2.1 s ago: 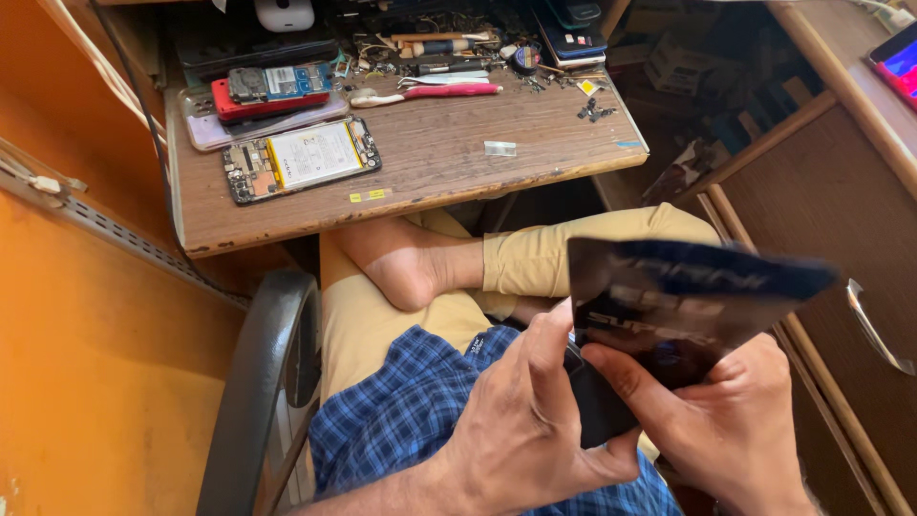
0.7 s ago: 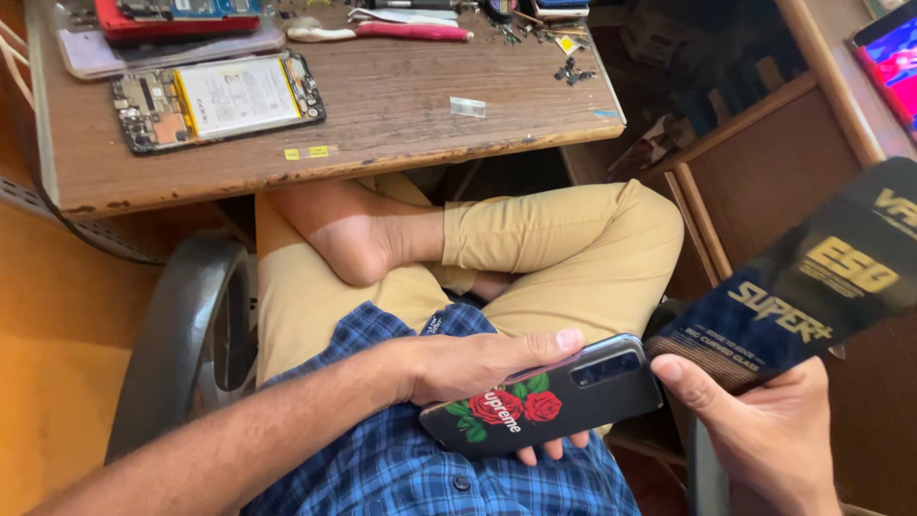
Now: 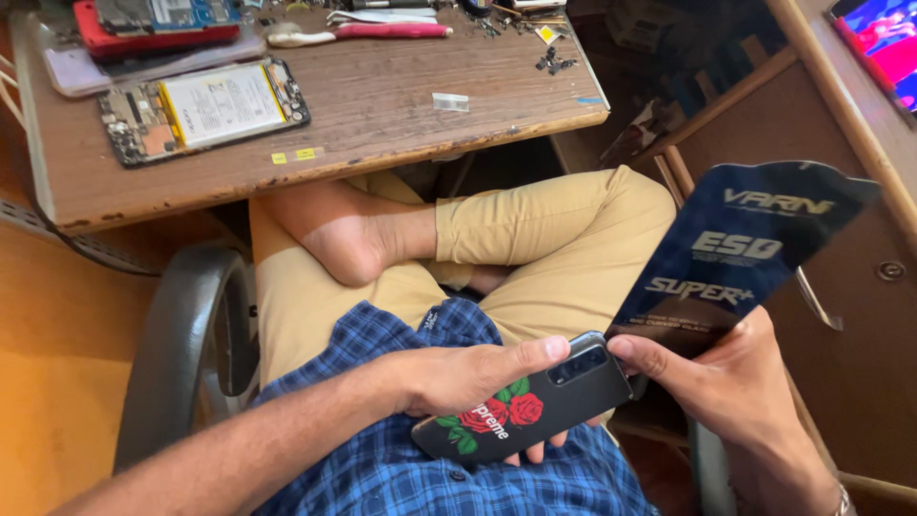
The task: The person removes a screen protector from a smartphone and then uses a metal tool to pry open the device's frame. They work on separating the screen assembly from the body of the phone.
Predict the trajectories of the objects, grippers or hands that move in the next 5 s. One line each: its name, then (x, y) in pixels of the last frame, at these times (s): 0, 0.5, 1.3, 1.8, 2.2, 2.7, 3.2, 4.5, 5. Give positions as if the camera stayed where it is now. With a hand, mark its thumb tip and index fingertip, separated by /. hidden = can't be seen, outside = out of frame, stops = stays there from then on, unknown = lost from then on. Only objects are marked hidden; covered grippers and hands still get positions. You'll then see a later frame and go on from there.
black Varni screen protector card: (728, 265) (700, 256) (649, 275) (658, 248) (588, 295) (560, 344) (599, 315) (603, 464) (554, 409)
smartphone body: (521, 397) (525, 401) (519, 411) (519, 405) (517, 412) (517, 420) (533, 416) (524, 421) (534, 421)
black phone back cover with rose print: (523, 404) (527, 409) (521, 418) (520, 412) (518, 419) (518, 425) (536, 428) (526, 434) (535, 432)
left hand: (560, 338)/(583, 420) (559, 339)/(584, 424) (567, 357)/(585, 437) (561, 346)/(576, 429) (569, 361)/(568, 437) (571, 385)/(558, 445) (552, 397)/(551, 455) (552, 393)/(552, 451) (559, 403)/(563, 440)
right hand: (620, 344)/(632, 332) (614, 350)/(622, 323) (611, 366)/(613, 346) (640, 351)/(624, 338) (624, 369)/(621, 357) (609, 382)/(621, 366) (645, 388)/(609, 334) (610, 407)/(604, 400) (621, 411)/(613, 383)

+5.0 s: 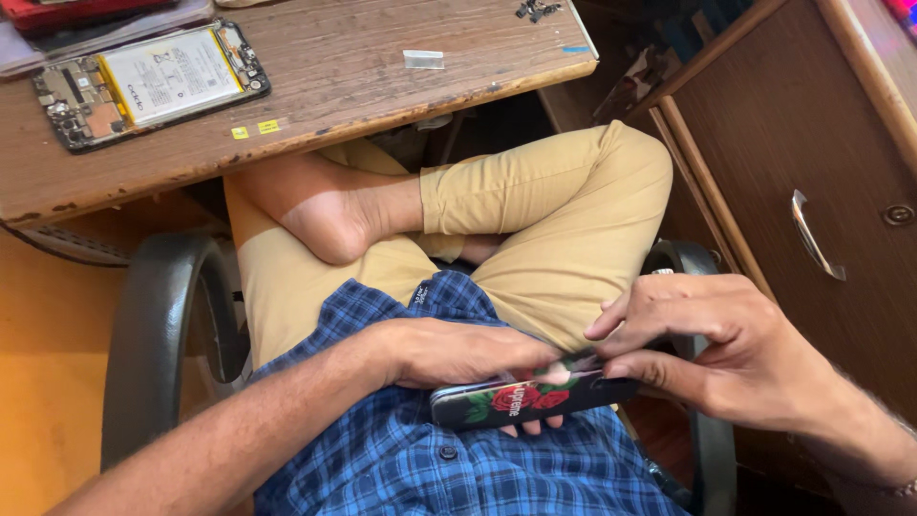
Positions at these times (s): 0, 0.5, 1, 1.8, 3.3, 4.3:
black Varni screen protector card: (552, 376) (771, 104) (542, 9) hidden hidden hidden
smartphone body: (533, 388) (525, 358) (390, 262) (355, 224) (361, 210) (331, 202)
black phone back cover with rose print: (534, 400) (531, 373) (400, 265) (385, 222) (414, 212) (456, 185)
left hand: (557, 369)/(564, 405) (540, 364)/(586, 365) (346, 231)/(453, 216) (368, 211)/(396, 168) (379, 205)/(404, 184) (295, 187)/(374, 156)
right hand: (621, 373)/(612, 345) (694, 220)/(692, 201) (620, 87)/(620, 73) outside (428, 292)/(414, 172) (467, 245)/(445, 218)

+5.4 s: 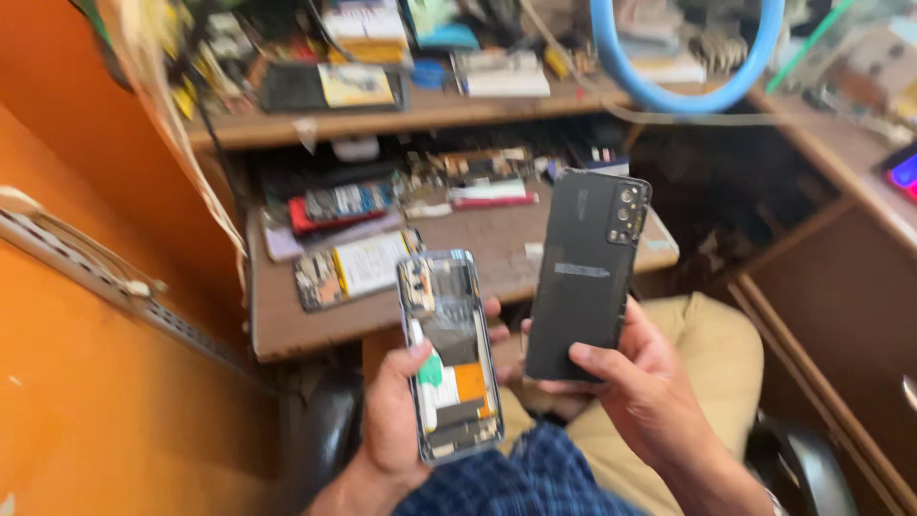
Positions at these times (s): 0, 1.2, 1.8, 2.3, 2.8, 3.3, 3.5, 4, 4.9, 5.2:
smartphone body: (450, 355) (432, 332) (448, 330) (496, 285) (457, 269) (487, 258) (489, 244) (503, 248) stops
left hand: (423, 345)/(469, 297) (366, 302)/(461, 275) (399, 301)/(486, 285) (422, 257)/(471, 244) (415, 261)/(420, 256) (455, 258)/(454, 253) (466, 244)/(440, 231) (488, 268)/(451, 241) (482, 288)/(461, 225) (484, 286)/(462, 225)
right hand: (578, 347)/(567, 292) (521, 145)/(526, 136) (523, 320)/(499, 306) (542, 307)/(521, 297) (552, 254)/(536, 232) (570, 278)/(559, 253) (577, 283)/(564, 263) (570, 283)/(569, 275) (527, 238)/(520, 231) (531, 226)/(521, 224)

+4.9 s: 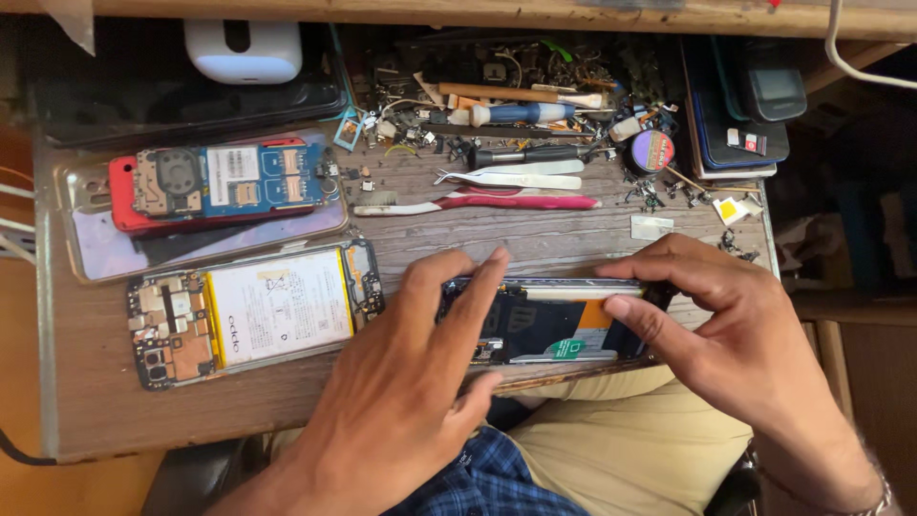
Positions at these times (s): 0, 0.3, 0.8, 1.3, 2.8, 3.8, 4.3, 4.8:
right hand: (611, 305)/(602, 269) (629, 283)/(610, 260) (621, 283)/(612, 259) (601, 285)/(603, 255) (643, 312)/(623, 301) (623, 292)/(623, 272) (613, 279)/(617, 266) (621, 286)/(620, 269)

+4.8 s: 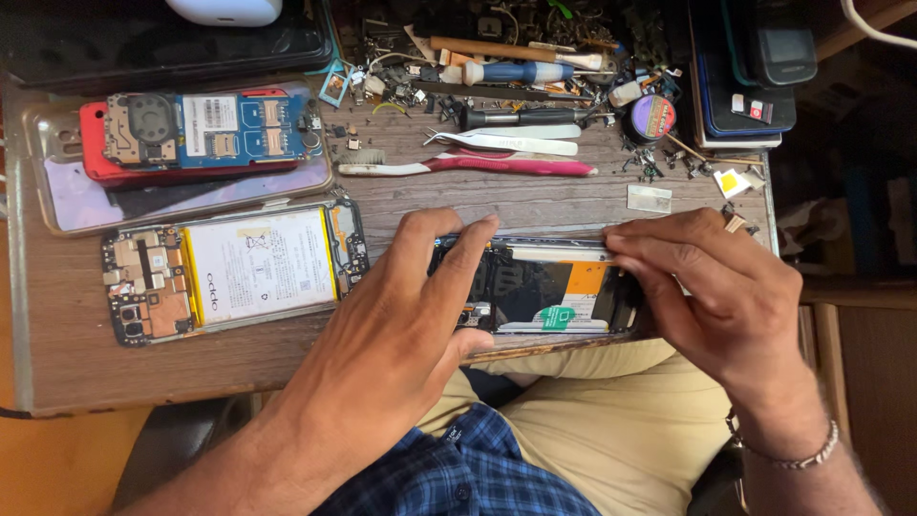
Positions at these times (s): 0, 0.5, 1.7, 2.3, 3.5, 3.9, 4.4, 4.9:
smartphone body: (537, 288) (536, 287) (541, 289) (541, 289) (548, 293) (556, 302) (559, 312) (494, 470)
left hand: (489, 345)/(484, 226) (488, 346)/(485, 225) (489, 348)/(485, 228) (488, 349)/(485, 230) (489, 352)/(488, 229) (489, 358)/(500, 244) (506, 374)/(504, 235) (491, 483)/(480, 433)
right hand: (620, 261)/(620, 243) (606, 258)/(613, 242) (611, 269)/(612, 255) (607, 254)/(623, 245) (740, 277)/(757, 252) (683, 293)/(686, 250) (676, 287)/(673, 260) (608, 463)/(606, 428)

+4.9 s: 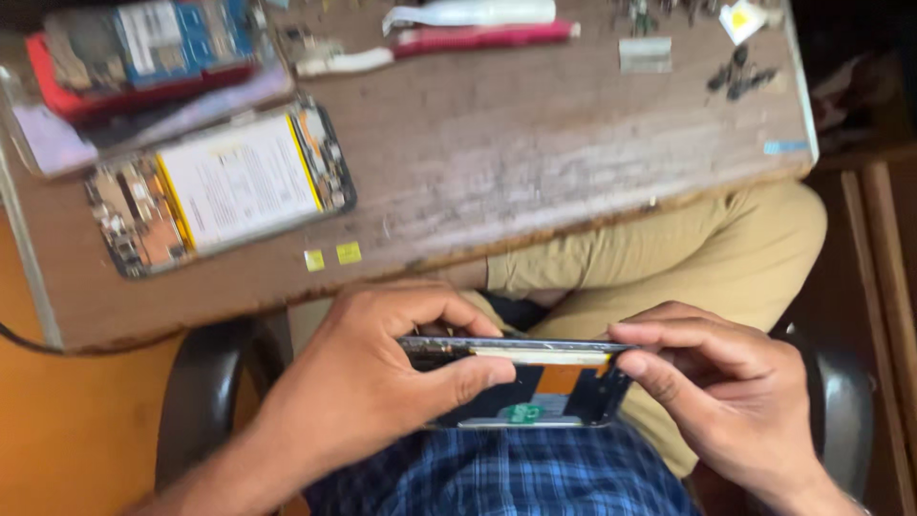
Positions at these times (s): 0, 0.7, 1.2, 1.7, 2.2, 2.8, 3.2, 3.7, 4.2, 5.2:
smartphone body: (513, 381) outside outside outside outside outside outside outside outside outside
left hand: (506, 379)/(493, 344) outside outside outside outside outside outside outside outside outside/(486, 498)
right hand: (628, 366)/(619, 332) outside outside outside outside outside outside outside (527, 173)/(538, 144) (475, 31)/(477, 11)

